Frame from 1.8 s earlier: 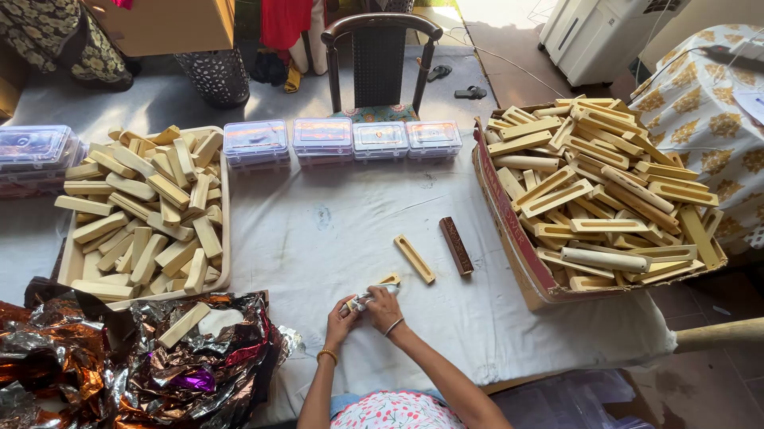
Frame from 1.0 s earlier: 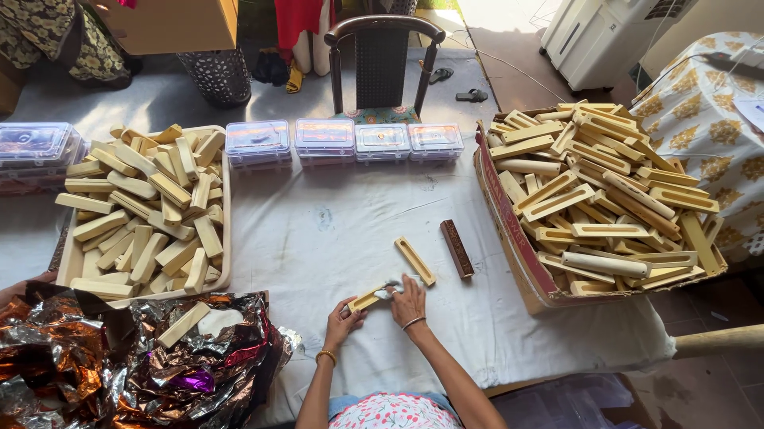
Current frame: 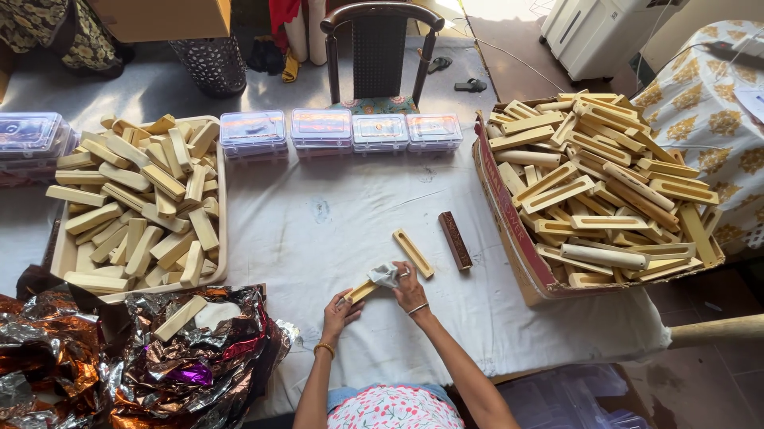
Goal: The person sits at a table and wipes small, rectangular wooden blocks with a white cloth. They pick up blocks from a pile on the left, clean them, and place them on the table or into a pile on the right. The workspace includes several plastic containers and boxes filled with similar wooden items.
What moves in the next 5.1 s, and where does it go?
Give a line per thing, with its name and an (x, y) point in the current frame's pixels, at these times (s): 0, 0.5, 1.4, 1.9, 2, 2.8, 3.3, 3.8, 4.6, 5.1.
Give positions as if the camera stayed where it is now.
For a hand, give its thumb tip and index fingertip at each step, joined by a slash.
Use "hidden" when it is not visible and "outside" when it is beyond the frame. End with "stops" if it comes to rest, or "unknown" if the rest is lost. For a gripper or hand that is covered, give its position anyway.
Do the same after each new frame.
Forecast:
white wiping cloth: (384, 275) (404, 263) (382, 272) (373, 281) (383, 273) (363, 286) (365, 284) (366, 283) (362, 286) (384, 272)
right hand: (392, 290)/(394, 261) (409, 265)/(412, 262) (377, 282)/(385, 274) (371, 293)/(372, 285) (381, 282)/(385, 275) (358, 309)/(361, 293) (358, 300)/(365, 292) (357, 299)/(364, 280) (340, 307)/(352, 290) (374, 282)/(381, 272)

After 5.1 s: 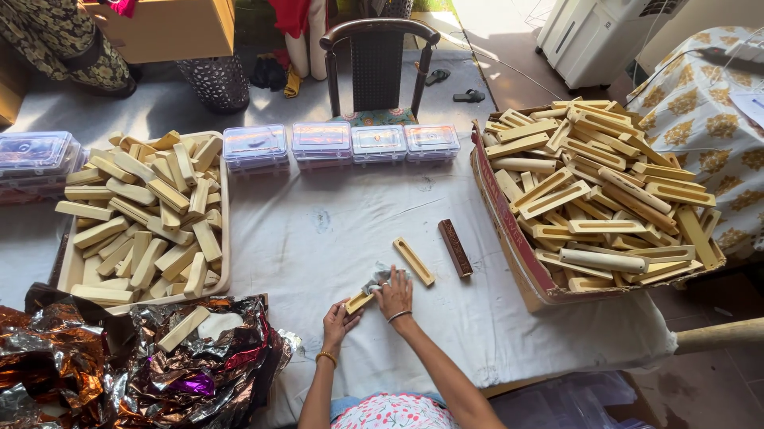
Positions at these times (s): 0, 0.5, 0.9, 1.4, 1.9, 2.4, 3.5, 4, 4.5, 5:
white wiping cloth: (383, 280) (361, 295) (357, 304) (385, 282) (371, 281) (368, 292) (356, 302) (375, 283) (378, 283) (385, 286)
left hand: (343, 302)/(350, 297) (342, 301)/(348, 297) (331, 296)/(348, 301) (337, 300)/(351, 296) (349, 303)/(350, 296) (356, 308)/(351, 294) (355, 313)/(352, 303) (365, 307)/(359, 299) (367, 308)/(367, 302) (363, 315)/(363, 311)
right hand: (373, 291)/(380, 280) (363, 303)/(358, 296) (356, 321)/(339, 302) (363, 300)/(375, 270) (366, 303)/(360, 279) (353, 297)/(350, 289) (356, 315)/(342, 301) (378, 291)/(368, 279) (369, 298)/(373, 276) (383, 294)/(380, 281)

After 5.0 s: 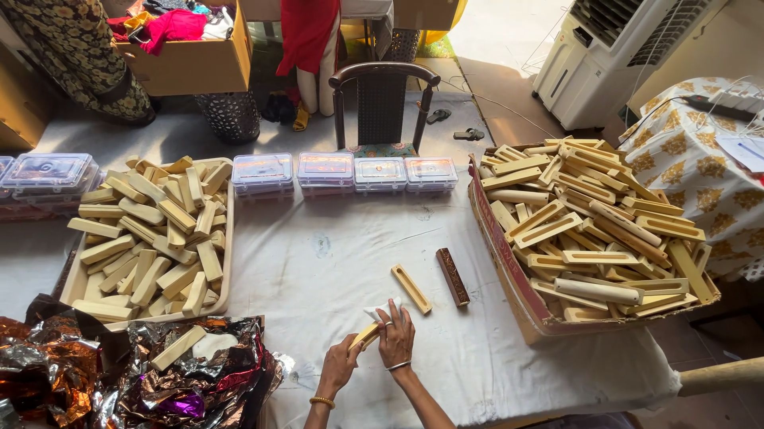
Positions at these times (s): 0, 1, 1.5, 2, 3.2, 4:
slotted pale wooden block: (371, 331) (372, 316) (352, 310) (374, 323) (381, 314) (381, 316)
white wiping cloth: (383, 312) (366, 300) (368, 326) stops
left hand: (361, 341)/(361, 337) (356, 329)/(372, 341) (345, 322)/(358, 344) (368, 340)/(371, 359) (365, 330)/(374, 344) (368, 341)/(355, 322)
right hand: (381, 320)/(378, 308) (395, 300)/(373, 297) (391, 310)/(361, 305) (369, 294)/(363, 302) (380, 298)/(376, 305) (379, 303)/(375, 312)

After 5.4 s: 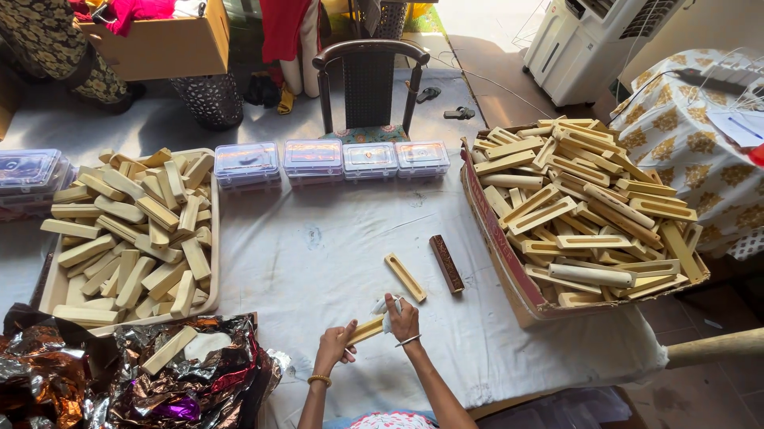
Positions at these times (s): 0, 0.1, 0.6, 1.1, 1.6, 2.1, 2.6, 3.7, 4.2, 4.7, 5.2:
slotted pale wooden block: (369, 329) (369, 332) (369, 323) (382, 315) (383, 314) (376, 317) (359, 316) stops
white wiping cloth: (387, 310) (387, 310) (390, 314) (379, 320) (378, 320) (407, 294) (365, 300) (348, 327) (381, 295) (349, 318) (375, 300)
left hand: (355, 321)/(355, 341) (356, 323)/(357, 348) (358, 321)/(352, 330) (373, 324)/(373, 352) (373, 327)/(377, 350) (359, 329)/(368, 337) (341, 323)/(349, 319) stops
right hand: (385, 295)/(386, 313) (384, 299)/(386, 305) (403, 293)/(385, 315) (374, 301)/(365, 307) (376, 297)/(382, 315) (395, 295)/(418, 289) (370, 309)/(363, 301) (351, 337)/(346, 311) (369, 301)/(380, 281) (337, 327)/(346, 305) (376, 311)/(384, 289)

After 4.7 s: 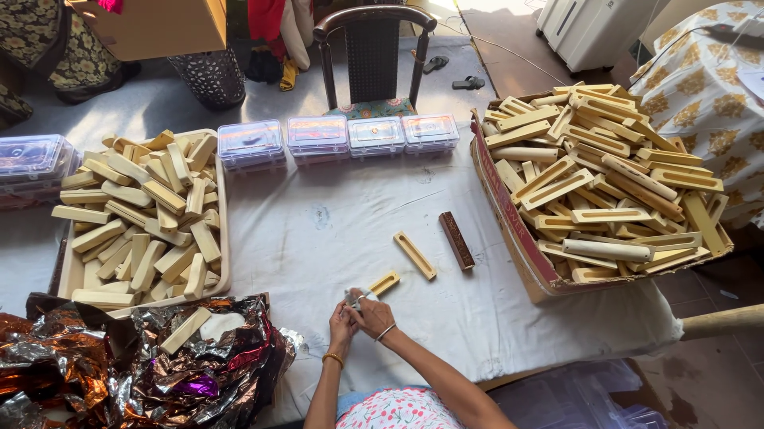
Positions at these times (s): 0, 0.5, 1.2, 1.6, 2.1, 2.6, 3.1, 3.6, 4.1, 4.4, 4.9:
slotted pale wooden block: (374, 292) (369, 295) (369, 295) (367, 297) (367, 294) (363, 299) (363, 297) (360, 300) (359, 294) (360, 299) (366, 296)
white wiping cloth: (357, 299) (383, 280) (353, 307) (374, 289) (352, 296) (372, 289) (381, 281) (366, 292) (351, 301) (378, 283) (359, 305)
left hand: (348, 302)/(352, 295) (348, 302)/(353, 298) (339, 299)/(349, 296) (343, 301)/(352, 297) (325, 303)/(353, 299) (336, 303)/(349, 295) (339, 302)/(350, 297) (333, 303)/(346, 299) (321, 303)/(346, 299) (344, 304)/(349, 296) (356, 311)/(353, 301)
right hand: (346, 307)/(354, 286) (384, 291)/(392, 269) (354, 303)/(355, 289) (363, 289)/(373, 276) (344, 321)/(339, 304) (352, 317)/(357, 288) (372, 307)/(370, 281) (357, 325)/(352, 298) (337, 343)/(336, 309) (370, 311)/(365, 284) (355, 309)/(355, 287)

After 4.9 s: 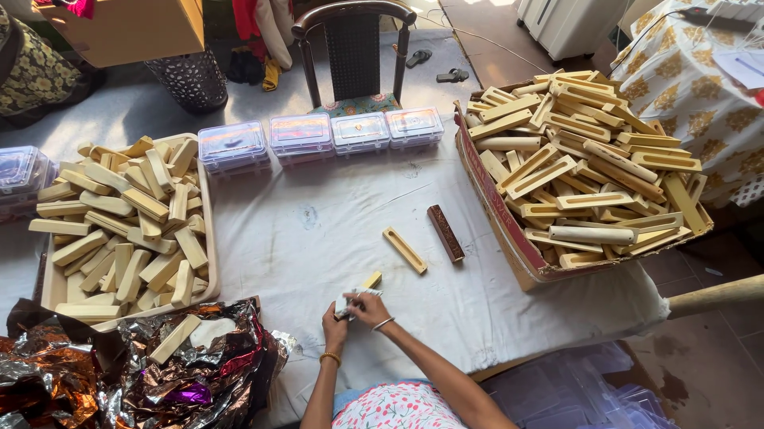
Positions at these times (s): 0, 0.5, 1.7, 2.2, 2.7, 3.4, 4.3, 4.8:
white wiping cloth: (352, 303) (384, 280) (356, 293) (384, 286) (387, 281) (373, 287) (388, 271) (360, 289)
left hand: (350, 309)/(347, 299) (352, 308)/(348, 295) (350, 308)/(337, 290) (332, 301)/(343, 301) (361, 316)/(356, 303) (338, 301)/(352, 312) (350, 301)/(353, 298) (339, 299)/(356, 313)
right hand: (348, 307)/(348, 285) (373, 289)/(370, 270) (350, 311)/(341, 293) (376, 303)/(373, 282) (384, 301)/(375, 281) (362, 310)/(357, 285) (376, 289)/(375, 266) (354, 318)/(344, 295)

